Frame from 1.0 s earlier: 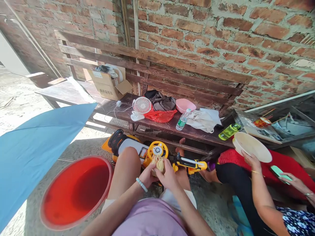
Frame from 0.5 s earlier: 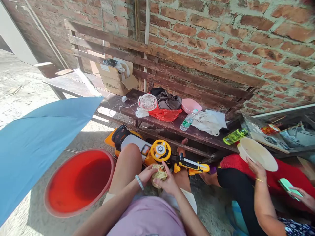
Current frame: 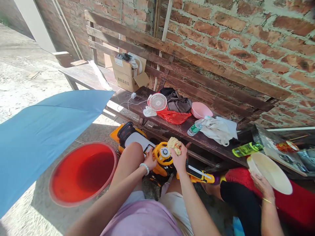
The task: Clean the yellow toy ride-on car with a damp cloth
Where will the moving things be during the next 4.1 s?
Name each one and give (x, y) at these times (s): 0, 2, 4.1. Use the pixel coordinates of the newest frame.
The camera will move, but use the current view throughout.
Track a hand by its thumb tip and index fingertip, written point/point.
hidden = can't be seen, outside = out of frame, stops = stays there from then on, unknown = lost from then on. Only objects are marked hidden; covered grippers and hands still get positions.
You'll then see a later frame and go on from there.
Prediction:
crumpled pale yellow cloth: (174, 146) (174, 157) (168, 141)
left hand: (160, 160)/(154, 149) (162, 163)/(161, 153) unknown
right hand: (169, 149)/(173, 143) (177, 162)/(172, 156) (171, 152)/(165, 144)

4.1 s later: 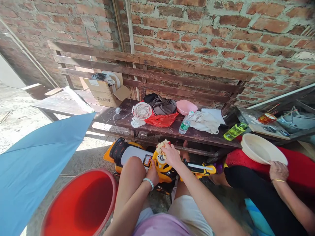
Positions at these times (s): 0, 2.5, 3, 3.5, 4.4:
crumpled pale yellow cloth: (162, 146) (159, 175) (159, 149) (165, 169) (192, 163)
right hand: (168, 157)/(161, 150) (160, 180)/(158, 177) (158, 158)/(156, 153) (167, 183)/(162, 179) (194, 167)/(193, 165)

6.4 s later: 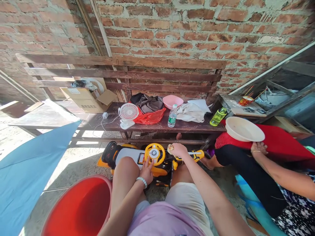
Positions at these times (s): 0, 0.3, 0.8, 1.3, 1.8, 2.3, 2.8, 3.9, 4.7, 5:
crumpled pale yellow cloth: (171, 149) (172, 145) (180, 153) (196, 154) (182, 153) (191, 151) (189, 158) (194, 157) (192, 154) (186, 154)
right hand: (172, 151)/(172, 148) (173, 146)/(174, 146) (179, 157)/(179, 154) (196, 158)/(195, 156) (182, 156)/(183, 156) (192, 154)/(192, 153) (188, 162)/(190, 157) (194, 159)/(194, 155) (190, 158)/(189, 153) (185, 162)/(182, 153)

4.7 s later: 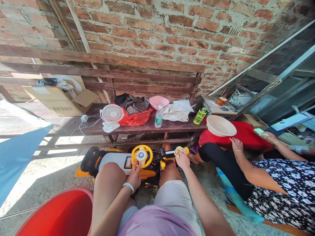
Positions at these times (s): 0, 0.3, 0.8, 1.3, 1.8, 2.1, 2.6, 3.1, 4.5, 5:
crumpled pale yellow cloth: (179, 152) (173, 153) (167, 155) (166, 160) (168, 162) (168, 162) (167, 161) (172, 160) (162, 150) (176, 146)
right hand: (177, 157)/(176, 152) (173, 161)/(170, 153) (167, 159)/(165, 155) (167, 164)/(165, 157) (169, 168)/(165, 161) (168, 169)/(163, 160) (169, 167)/(160, 158) (175, 163)/(171, 157) (163, 155)/(164, 152) (173, 147)/(175, 146)

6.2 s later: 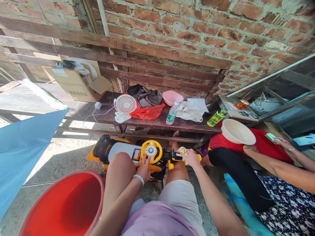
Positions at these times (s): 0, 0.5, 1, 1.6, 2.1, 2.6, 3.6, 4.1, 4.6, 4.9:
crumpled pale yellow cloth: (183, 152) (181, 152) (191, 154) (186, 161) (181, 159) (179, 163) (173, 172) (176, 163) (169, 141) (162, 149)
left hand: (148, 172)/(150, 159) (147, 170)/(148, 157) (143, 165)/(147, 157) (139, 168)/(145, 156) (142, 168)/(147, 156) (142, 168)/(147, 156) (145, 168)/(146, 155) (144, 172)/(149, 157) stops
right hand: (182, 152)/(184, 153) (180, 158)/(178, 152) (191, 161)/(190, 152) (187, 163)/(187, 160) (176, 165)/(176, 157) unknown

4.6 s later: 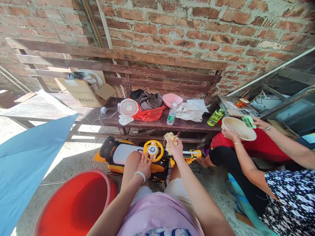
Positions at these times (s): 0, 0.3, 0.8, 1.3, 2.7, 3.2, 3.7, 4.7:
crumpled pale yellow cloth: (170, 140) (164, 149) (166, 153) (159, 165) hidden hidden (161, 167) (158, 176)
right hand: (169, 140)/(171, 139) (160, 151)/(165, 147) (163, 153)/(163, 150) (158, 168)/(159, 160) unknown

